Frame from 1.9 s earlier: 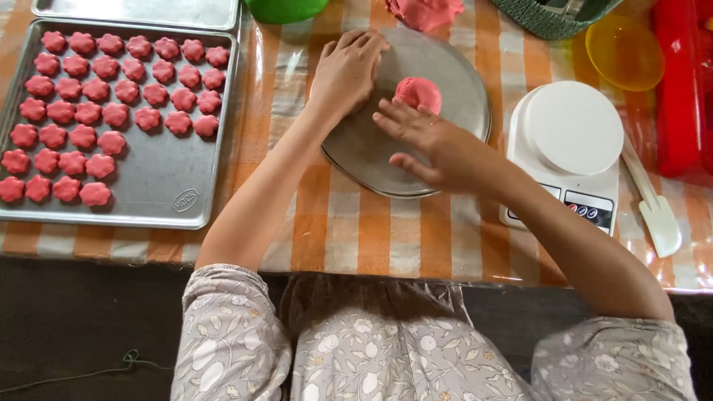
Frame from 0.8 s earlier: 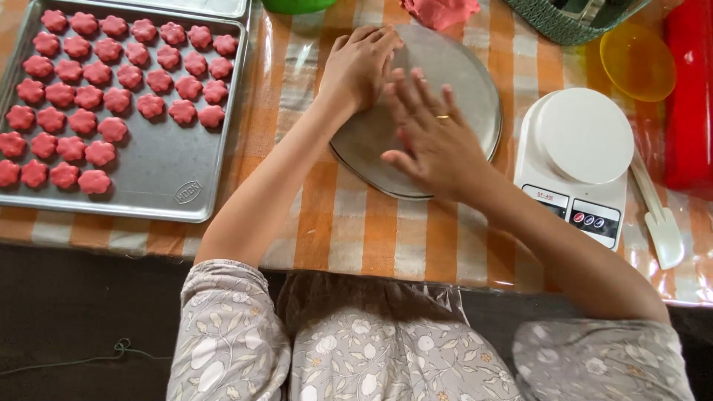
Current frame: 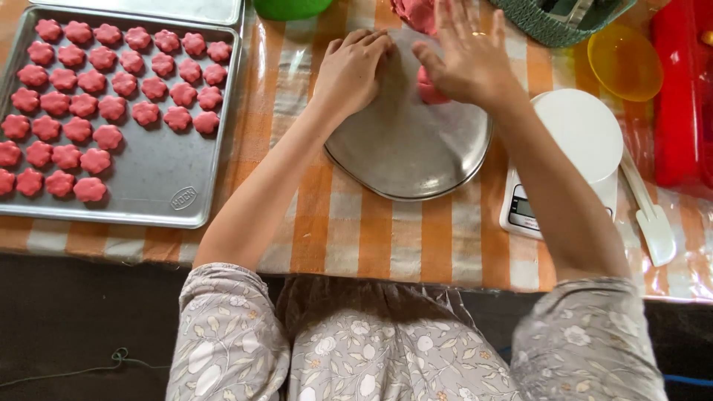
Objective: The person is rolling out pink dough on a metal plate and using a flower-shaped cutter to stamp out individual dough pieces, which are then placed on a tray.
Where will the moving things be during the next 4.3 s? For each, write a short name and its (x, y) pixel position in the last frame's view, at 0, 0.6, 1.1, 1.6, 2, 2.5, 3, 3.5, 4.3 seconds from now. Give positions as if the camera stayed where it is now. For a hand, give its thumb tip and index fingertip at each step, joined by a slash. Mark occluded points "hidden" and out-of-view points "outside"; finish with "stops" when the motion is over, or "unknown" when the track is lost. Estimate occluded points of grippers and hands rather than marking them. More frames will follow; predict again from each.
smooth pink dough piece: (433, 86) (411, 90) (440, 101) (434, 110) hidden hidden hidden (420, 118) (418, 115)
left hand: (368, 67)/(388, 47) (378, 61)/(387, 57) (378, 56)/(389, 53) (375, 57)/(389, 52) (377, 65)/(385, 57) (378, 58)/(389, 54) (377, 65)/(384, 54) (370, 62)/(386, 34) (381, 57)/(393, 51)
right hand: (416, 42)/outside (392, 59)/(418, 3) (439, 75)/(453, 39) (429, 113)/(438, 64) (380, 162)/(377, 101) (352, 179)/(336, 117) (352, 59)/(363, 3) (382, 53)/(387, 20) (477, 37)/(458, 34)

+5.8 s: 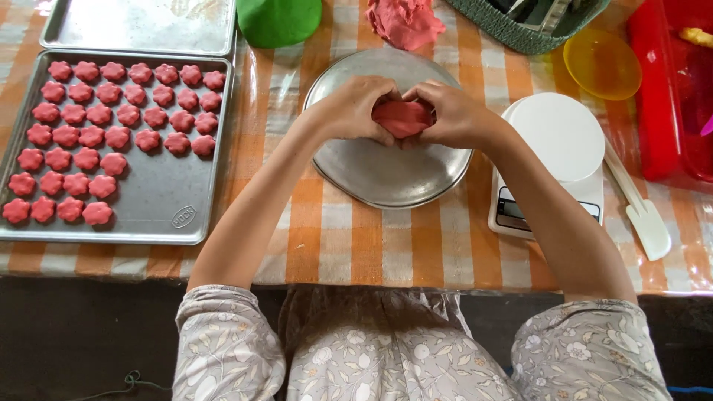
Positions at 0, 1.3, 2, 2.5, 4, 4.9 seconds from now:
smooth pink dough piece: (402, 118) hidden (375, 146) (390, 167) (403, 116) hidden
left hand: (393, 145)/(391, 111) (364, 80)/(367, 62) (360, 93)/(368, 61) (363, 81)/(367, 66) (365, 77)/(367, 60) (365, 85)/(366, 60)
right hand: (404, 148)/(398, 109) (348, 208)/(351, 137) (351, 154)/(351, 94) (355, 240)/(329, 183) (396, 72)/(418, 31) (362, 91)/(371, 53)

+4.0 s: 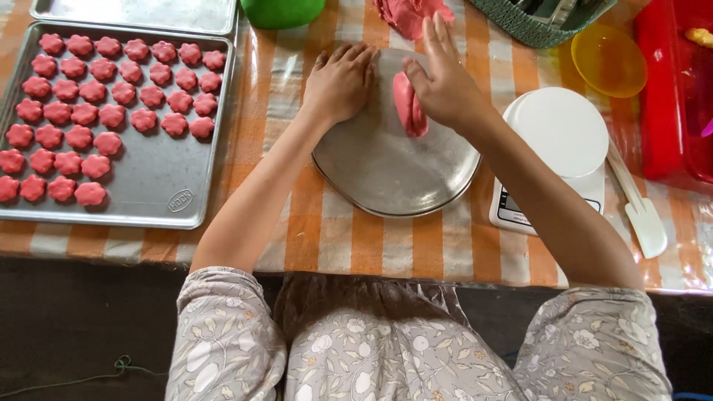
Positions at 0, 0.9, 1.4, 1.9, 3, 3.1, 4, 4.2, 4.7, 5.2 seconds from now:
smooth pink dough piece: (409, 105) hidden hidden (416, 125) (395, 125) (404, 114) (381, 112) (382, 118) (411, 126) (397, 116)
left hand: (372, 63)/(374, 46) (371, 72)/(373, 46) (369, 81)/(370, 46) (370, 63)/(372, 45) (369, 76)/(372, 43) (369, 63)/(375, 50) stops
right hand: (406, 58)/(429, 17) (369, 77)/(380, 39) (354, 74)/(361, 38) (380, 60)/(402, 26) (359, 61)/(371, 37) (392, 67)/(400, 39) (388, 76)/(373, 59) (379, 105)/(369, 97) (401, 106)/(390, 105) (381, 85)/(400, 42)

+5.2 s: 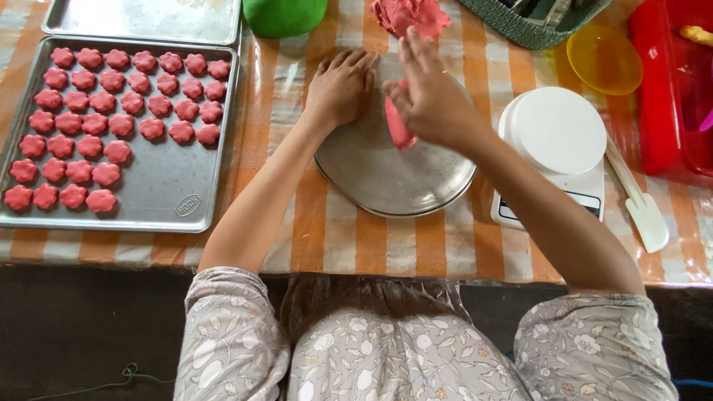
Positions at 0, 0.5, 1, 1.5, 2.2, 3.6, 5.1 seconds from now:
smooth pink dough piece: (399, 117) (413, 104) stops
steel rolling pin: hidden hidden (680, 86) (691, 64) (405, 127) (409, 127) (403, 70)
left hand: (372, 69)/(374, 52) (367, 71)/(372, 53) (348, 62)/(361, 45) (401, 61)/outside (354, 135)/(352, 113) (376, 119)/(359, 76) (347, 10)/(354, 9)
right hand: (382, 87)/(399, 45) (683, 97)/(685, 86) (661, 119)/(658, 125) (624, 123)/(636, 109) (446, 141)/(446, 107) (430, 131)/(450, 81) (433, 24)/(436, 17)

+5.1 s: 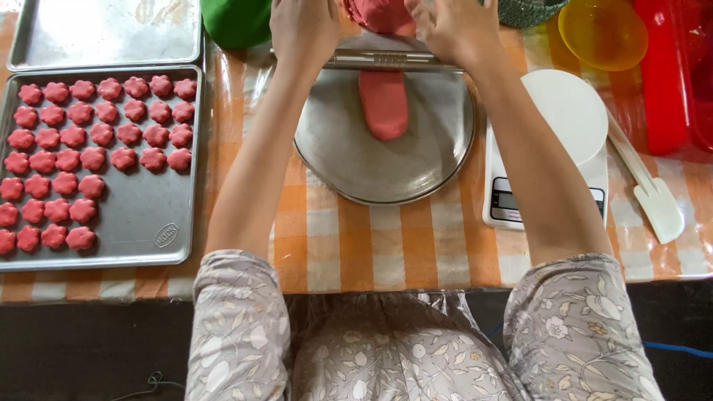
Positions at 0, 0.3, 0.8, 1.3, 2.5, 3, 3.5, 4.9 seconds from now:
steel rolling pin: (384, 60) (393, 92) (390, 81) (392, 68) (391, 131) (389, 107) (385, 65) (385, 69)
left hand: (317, 2)/outside (362, 89)/(336, 52) (367, 54)/(336, 16) (356, 24)/outside (372, 168)/(356, 107) (377, 102)/(349, 58) (336, 25)/(321, 15) outside
right hand: (411, 7)/outside (415, 90)/(430, 39) (400, 57)/(423, 7) (399, 39)/(419, 6) (425, 145)/(437, 98) (406, 88)/(433, 25) (424, 21)/(448, 44) outside/(444, 22)

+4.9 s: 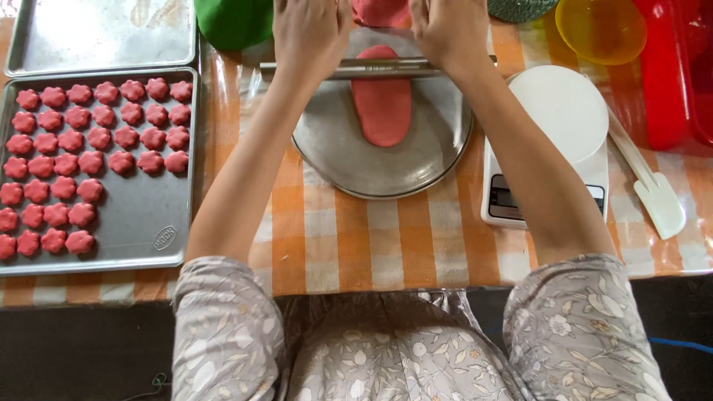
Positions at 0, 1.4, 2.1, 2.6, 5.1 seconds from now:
steel rolling pin: (379, 67) (380, 55) (384, 110) (381, 119) (375, 35)
left hand: outside outside (369, 193)/(339, 97) (370, 193)/(348, 106) unknown
right hand: outside/(436, 18) outside (397, 185)/(411, 98) (421, 160)/(435, 98) outside

